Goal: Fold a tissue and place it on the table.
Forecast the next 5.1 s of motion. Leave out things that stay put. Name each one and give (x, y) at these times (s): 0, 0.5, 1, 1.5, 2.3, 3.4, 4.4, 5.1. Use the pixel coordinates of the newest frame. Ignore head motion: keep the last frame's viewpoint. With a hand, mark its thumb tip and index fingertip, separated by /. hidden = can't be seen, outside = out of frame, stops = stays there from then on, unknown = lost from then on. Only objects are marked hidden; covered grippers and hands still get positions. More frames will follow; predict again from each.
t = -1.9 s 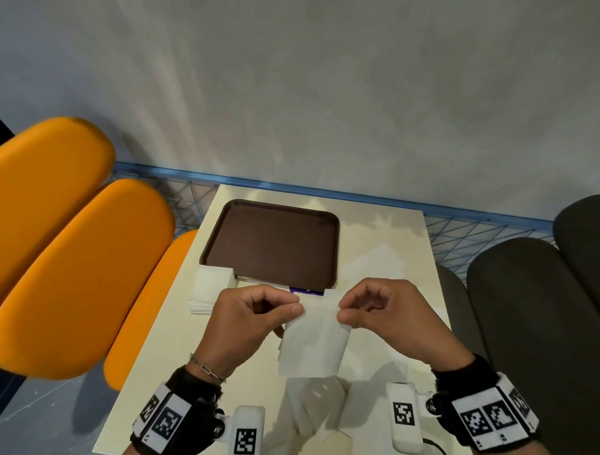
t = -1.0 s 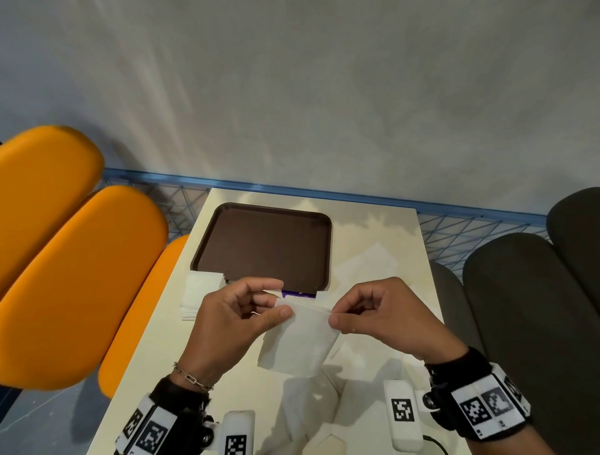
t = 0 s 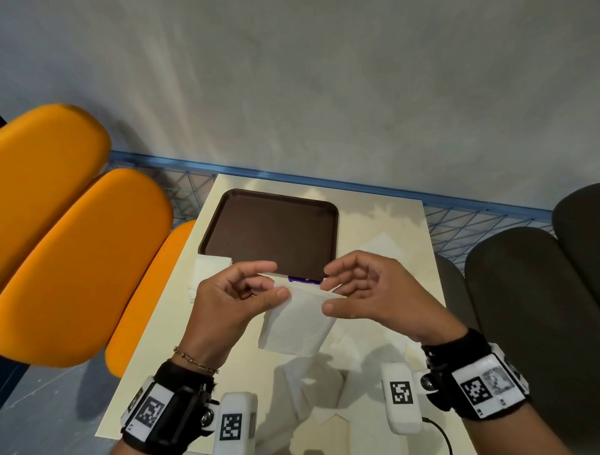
white paper tissue: (299, 320) (300, 323) (313, 330) (314, 354) (205, 285) (205, 276) (212, 275) (215, 275)
left hand: (280, 294)/(272, 266) (275, 294)/(269, 272) (281, 303)/(288, 297) (280, 329)/(286, 323) (202, 296)/(200, 295) (202, 297)/(202, 294) (190, 281)/(193, 281) (210, 284)/(196, 259)
right hand: (326, 311)/(327, 278) (327, 288)/(322, 291) (328, 322)/(329, 324) (327, 328)/(325, 332) (219, 300)/(223, 295) (220, 264)/(211, 256) (228, 292)/(219, 290) (227, 286)/(227, 290)

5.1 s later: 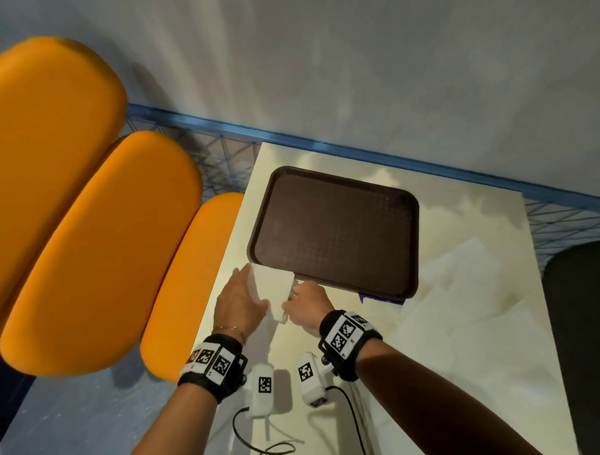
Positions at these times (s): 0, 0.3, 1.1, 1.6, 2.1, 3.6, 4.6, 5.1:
white paper tissue: hidden hidden hidden hidden hidden (439, 441) (511, 430) (514, 442)
left hand: (267, 301)/(248, 265) (277, 304)/(260, 262) (263, 297)/(240, 281) (266, 307)/(246, 275) (278, 310)/(284, 282) outside/(436, 452) (491, 427)/(461, 388) (480, 422)/(476, 392)
right hand: (288, 305)/(288, 309) (312, 319)/(311, 320) (295, 307)/(288, 291) (294, 308)/(293, 285) (358, 347)/(354, 323) (457, 436)/(452, 428) (534, 437)/(518, 411) (528, 423)/(521, 404)

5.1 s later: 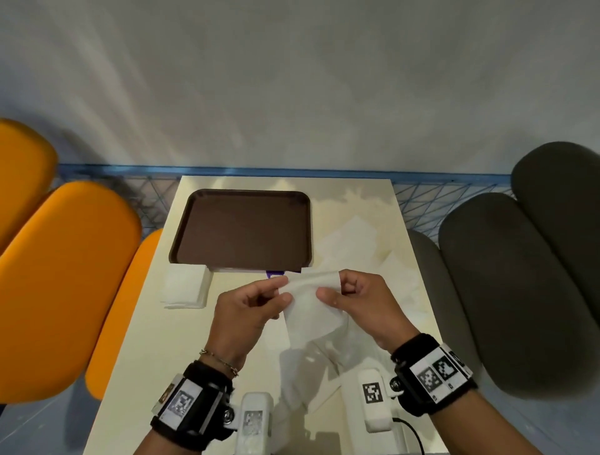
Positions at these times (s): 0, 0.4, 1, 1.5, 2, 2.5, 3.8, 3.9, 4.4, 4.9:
white paper tissue: (313, 306) (296, 291) (270, 303) (271, 295) (266, 300) (258, 295) (259, 295) (260, 294) (263, 290) (267, 286)
left hand: (288, 297)/(285, 279) (271, 292)/(266, 279) (255, 286)/(247, 268) (254, 291)/(255, 288) (251, 288)/(247, 274) (235, 274)/(234, 263) (232, 267)/(235, 253) (233, 266)/(236, 254) (235, 263)/(240, 263) (239, 263)/(240, 262)
right hand: (320, 292)/(319, 284) (302, 293)/(322, 292) (269, 288)/(273, 285) (279, 289)/(281, 256) (281, 277)/(287, 275) (277, 275)/(285, 270) (278, 268)/(287, 272) (278, 268)/(288, 271) (284, 267)/(293, 265) (282, 267)/(286, 252)

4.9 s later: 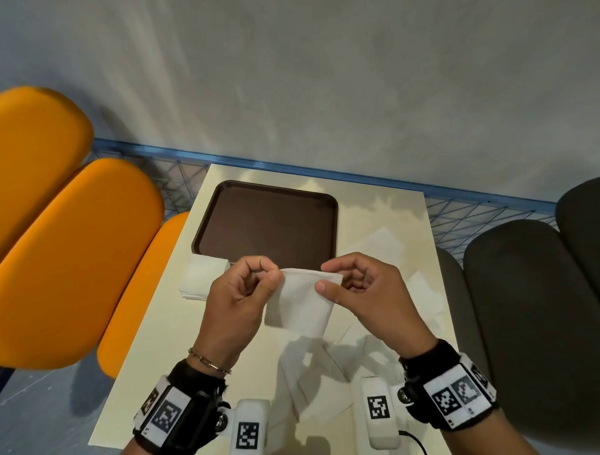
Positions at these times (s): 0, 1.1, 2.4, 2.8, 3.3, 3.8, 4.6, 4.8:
white paper tissue: (302, 301) (306, 315) (230, 307) (205, 321) (206, 277) stops
left hand: (275, 273)/(276, 272) (275, 286)/(269, 269) (196, 293)/(187, 280) (205, 296)/(201, 302) (187, 283)/(186, 284) (185, 282)/(185, 284) (213, 293)/(208, 285) (232, 295)/(226, 289)
right hand: (321, 284)/(326, 268) (315, 312)/(323, 271) (256, 314)/(256, 298) (224, 304)/(220, 299) (219, 269)/(223, 266) (215, 267)/(220, 263) (286, 334)/(285, 308) (311, 360)/(299, 325)

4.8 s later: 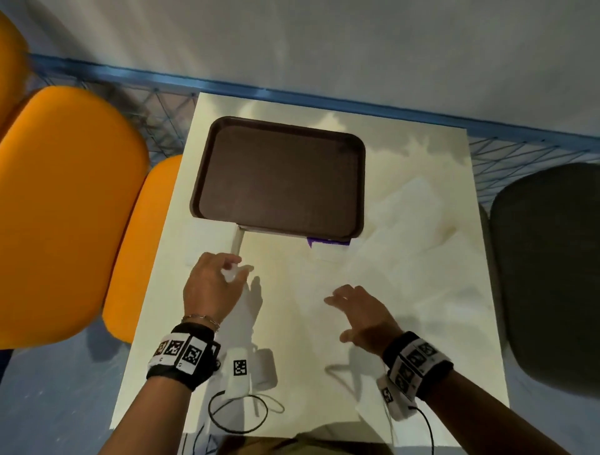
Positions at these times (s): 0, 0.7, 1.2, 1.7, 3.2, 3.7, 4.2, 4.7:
white paper tissue: hidden (328, 311) (332, 302) (356, 315) (338, 348) (321, 362) (300, 336) (300, 374)
left hand: (249, 270)/(241, 263) (322, 300)/(281, 271) (319, 285)/(311, 288) (339, 291)/(338, 278) (289, 334)/(299, 323) (265, 343)/(269, 319) (259, 335)/(260, 317) (278, 335)/(282, 337)
right hand: (341, 335)/(326, 296) (356, 341)/(342, 306) (354, 341)/(344, 295) (377, 328)/(373, 317) (386, 339)/(362, 283) (339, 303)/(328, 290) (326, 315)/(329, 307) (318, 332)/(315, 320)

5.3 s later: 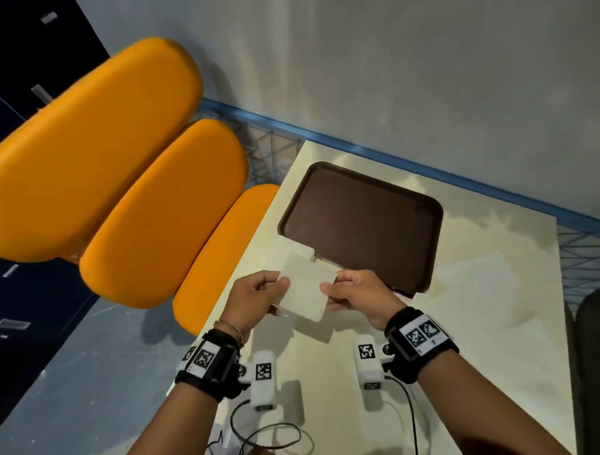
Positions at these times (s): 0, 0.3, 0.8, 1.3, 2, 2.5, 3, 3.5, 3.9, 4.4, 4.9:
white paper tissue: (306, 287) (291, 260) stops
white paper tissue: hidden hidden hidden hidden (378, 385) (378, 385) (380, 377) (381, 363) (402, 355) (409, 369) (383, 347)
left hand: (286, 279)/(286, 284) (274, 256)/(271, 253) (270, 254)/(269, 251) (276, 255)/(266, 251) (347, 354)/(347, 347) (356, 353)/(354, 342) (367, 361)/(364, 357) (378, 358)/(373, 371) (402, 349)/(397, 345) (407, 342)/(401, 335) (377, 337)/(373, 308)
right hand: (321, 288)/(323, 289) (305, 260)/(310, 261) (301, 260)/(308, 262) (316, 270)/(330, 261) (372, 367)/(368, 331) (373, 369)/(365, 331) (373, 355)/(368, 342) (390, 326)/(395, 324) (431, 326)/(425, 298) (448, 366)/(443, 341) (430, 349)/(429, 342)

